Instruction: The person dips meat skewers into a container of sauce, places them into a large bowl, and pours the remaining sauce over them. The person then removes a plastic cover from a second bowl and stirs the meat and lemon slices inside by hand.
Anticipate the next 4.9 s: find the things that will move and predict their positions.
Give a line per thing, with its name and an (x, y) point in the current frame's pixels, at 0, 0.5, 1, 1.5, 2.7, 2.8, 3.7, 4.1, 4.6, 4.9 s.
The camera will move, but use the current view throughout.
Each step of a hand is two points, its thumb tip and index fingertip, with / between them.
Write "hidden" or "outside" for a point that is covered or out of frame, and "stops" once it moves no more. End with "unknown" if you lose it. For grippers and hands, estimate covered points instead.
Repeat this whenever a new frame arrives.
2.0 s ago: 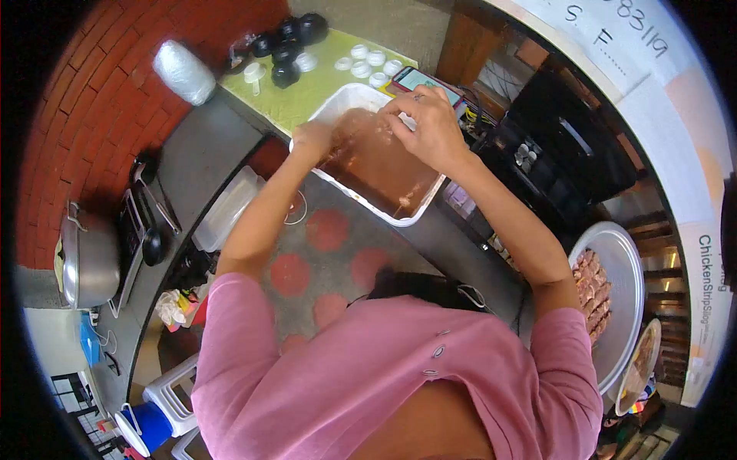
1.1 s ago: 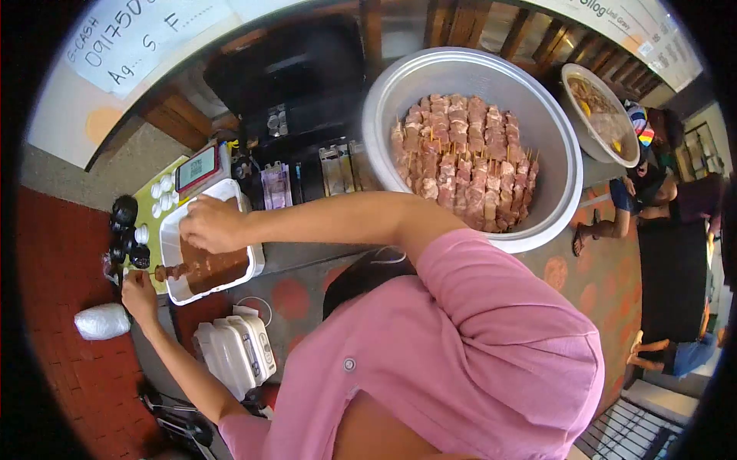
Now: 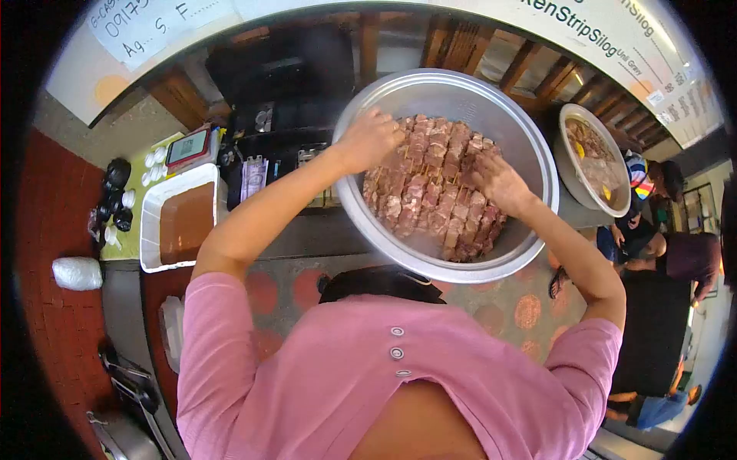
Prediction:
meat skewer: hidden hidden hidden hidden (130, 231) (134, 247) (260, 126) (381, 172) (383, 170) (387, 180)
meat skewer: hidden hidden hidden hidden (151, 237) (163, 238) (388, 113) (433, 185) (451, 171) (440, 200)
left hand: (392, 143)/(393, 137) (355, 155)/(350, 151) (151, 248)/(149, 245) (154, 249)/(155, 248) (108, 238)/(104, 235) (119, 241)/(115, 236) (222, 146)/(215, 147) (399, 133)/(399, 129) (385, 114)/(380, 116) (395, 143)/(396, 143)
right hand: (486, 185)/(480, 172) (459, 170)/(450, 162) (177, 244)/(175, 243) (168, 254)/(170, 252) (139, 219)/(137, 216) (156, 231)/(157, 226) (410, 123)/(400, 113) (443, 152)/(438, 144) (472, 130)/(468, 131) (444, 167)/(443, 165)

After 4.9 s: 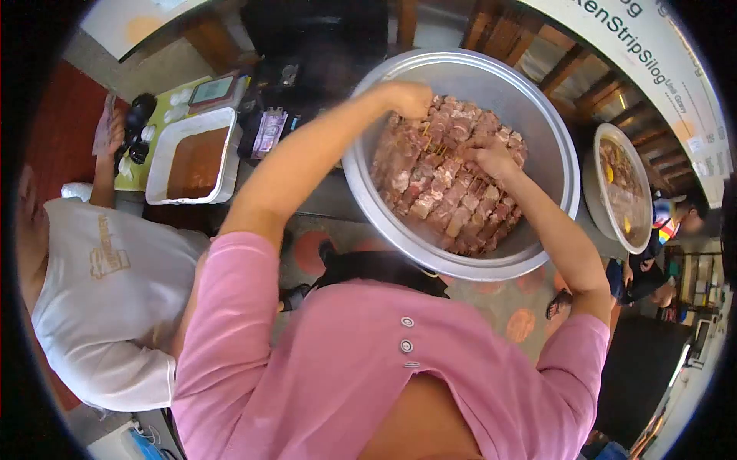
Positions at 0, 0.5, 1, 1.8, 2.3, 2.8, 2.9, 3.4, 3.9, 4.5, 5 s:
meat skewer: (400, 152) (416, 152) hidden hidden hidden hidden hidden hidden hidden hidden hidden
meat skewer: hidden hidden hidden hidden hidden (154, 175) (152, 173) (156, 186) (142, 149) (483, 178) (463, 191)
meat skewer: hidden hidden hidden hidden (176, 158) (173, 146) (172, 146) (171, 142) (218, 107) (525, 212) (502, 202)
left hand: (415, 116)/(417, 116) (424, 117)/(424, 113) (223, 129)/(222, 121) (180, 191)/(179, 189) (174, 182)/(170, 181) (145, 162)/(143, 162) (142, 162)/(139, 163) (140, 184)/(137, 183) (114, 152)/(114, 145) (492, 127)/(483, 128) (502, 166)/(494, 166)
right hand: (462, 151)/(461, 149) (453, 153)/(456, 146) (346, 75)/(337, 65) (195, 187)/(196, 188) (186, 188)/(189, 185) (174, 133)/(172, 130) (173, 135)/(172, 131) (183, 151)/(184, 144) (276, 78)/(273, 83) (563, 170)/(558, 167) (522, 170)/(520, 167)

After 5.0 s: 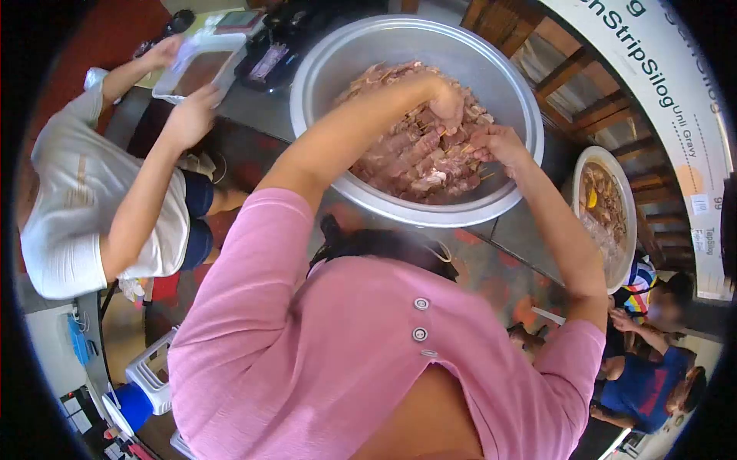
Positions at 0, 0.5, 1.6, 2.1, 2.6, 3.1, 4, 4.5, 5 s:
large metal bowl: (417, 121) (417, 121) (421, 118) (421, 119) (424, 119) (419, 112) (417, 102) stops
left hand: (452, 128)/(446, 129) (443, 128)/(447, 124) (358, 106)/(342, 83) (339, 141)/(336, 118) (341, 176)/(308, 146) (274, 327)/(259, 315) (238, 268)/(232, 268) (157, 152)/(155, 153) (158, 153)/(157, 155)
right hand: (472, 138)/(472, 136) (473, 155)/(472, 151) (471, 150)/(469, 128) (491, 146)/(493, 126) (521, 153)/(528, 141) (522, 134)/(526, 110) (250, 55)/(246, 53) (208, 60)/(206, 58) (196, 93)/(184, 94)

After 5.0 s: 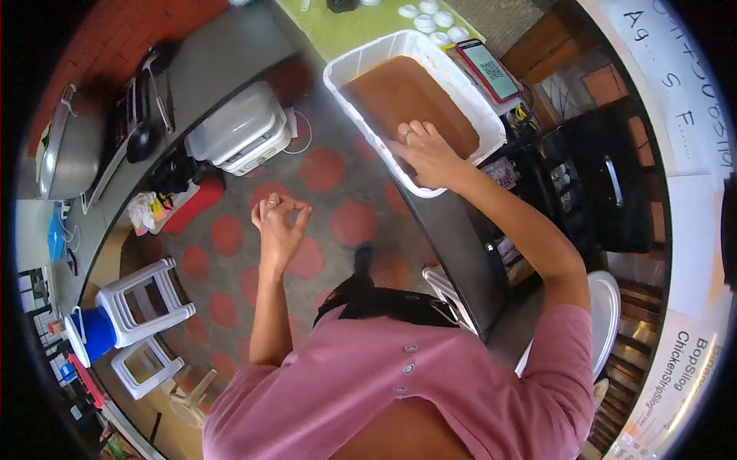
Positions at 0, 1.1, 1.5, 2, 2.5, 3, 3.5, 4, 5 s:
pair of meat skewers: hidden (441, 122) (445, 124) (469, 139) (475, 181) (518, 154) (601, 361) (577, 390) (572, 371)
meat skewer: hidden hidden hidden (430, 130) (410, 114) (389, 97) (603, 339) (568, 374) (527, 343)
left hand: (308, 208)/(303, 205) (313, 203)/(308, 197) (409, 143)/(408, 139) (417, 87)/(416, 83) (414, 109)/(405, 104) (383, 50)/(375, 51) (640, 326)/(640, 314) (600, 361)/(599, 358) (570, 322)/(569, 320)
right hand: (412, 162)/(392, 144) (443, 95)/(443, 92) (458, 95)/(462, 90) (495, 109)/(495, 104) (482, 168)/(490, 165) (560, 169)/(557, 169) (622, 380)/(624, 368) (604, 385)/(602, 380) (607, 366)/(605, 360)

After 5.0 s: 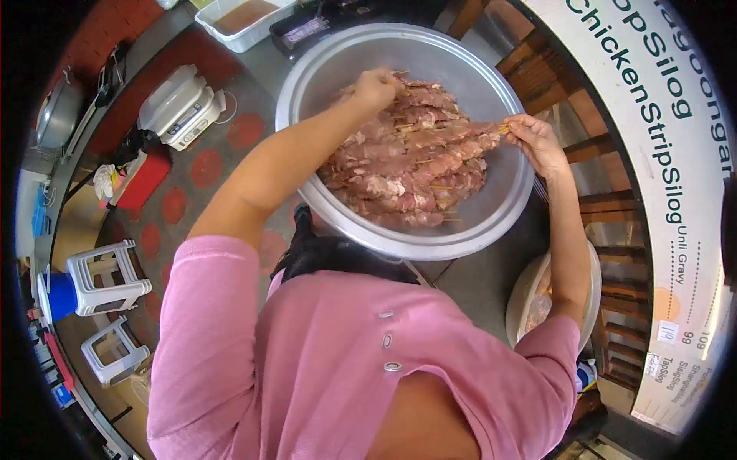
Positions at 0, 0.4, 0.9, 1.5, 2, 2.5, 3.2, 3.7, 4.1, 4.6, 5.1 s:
pair of meat skewers: (455, 149) (479, 119) (416, 162) hidden hidden hidden hidden hidden hidden hidden hidden
left hand: (400, 80)/(398, 80) (396, 105)/(392, 97) (361, 83)/(360, 69) (249, 160)/(248, 158) (334, 219)/(336, 224) (203, 211)/(205, 209) (202, 207)/(203, 196) (168, 202)/(173, 194) (122, 216)/(121, 204) (152, 151)/(167, 151) (151, 103)/(157, 100)
right hand: (511, 120)/(504, 119) (508, 83)/(508, 80) (374, 143)/(376, 141) (468, 127)/(462, 110) (525, 263)/(550, 237) (294, 293)/(296, 290) (263, 291)/(275, 285) (252, 232)/(257, 227) (171, 202)/(175, 197) (199, 185)/(205, 177) (243, 131)/(244, 116)

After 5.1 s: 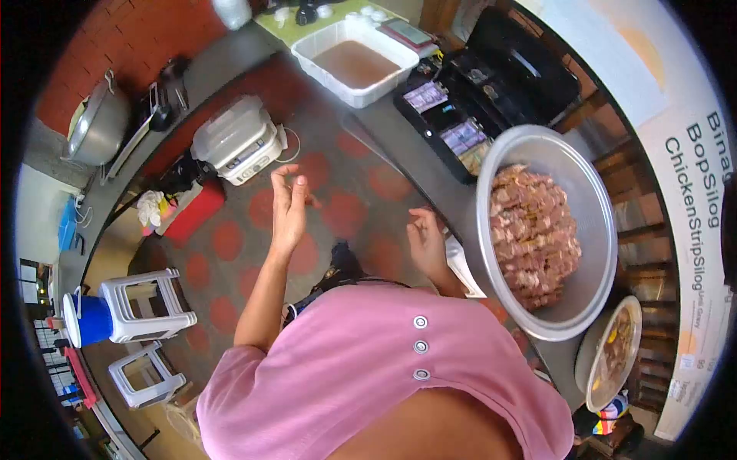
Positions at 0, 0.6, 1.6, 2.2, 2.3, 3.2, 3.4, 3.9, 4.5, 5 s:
white rectangular sauce tub: (355, 62) (354, 59) (411, 32) (618, 238) (621, 255) (626, 293) (628, 303) (634, 299) (627, 255) (612, 231)
left hand: (298, 171)/(296, 163) (313, 30)/(310, 28) outside (588, 159)/(585, 158) (595, 184)/(591, 181) (601, 231)/(592, 232) (608, 243)/(599, 246) (613, 234)/(607, 238) (606, 193)/(598, 193) (573, 168)/(567, 170)
right hand: (411, 221)/(413, 206) (378, 71)/(385, 73) (469, 63)/(483, 69) (665, 314)/(672, 303) (664, 325)/(671, 314) (662, 349)/(669, 339) (663, 355)/(669, 346) (672, 347)/(678, 339) (662, 296)/(671, 296) (652, 278)/(665, 270)

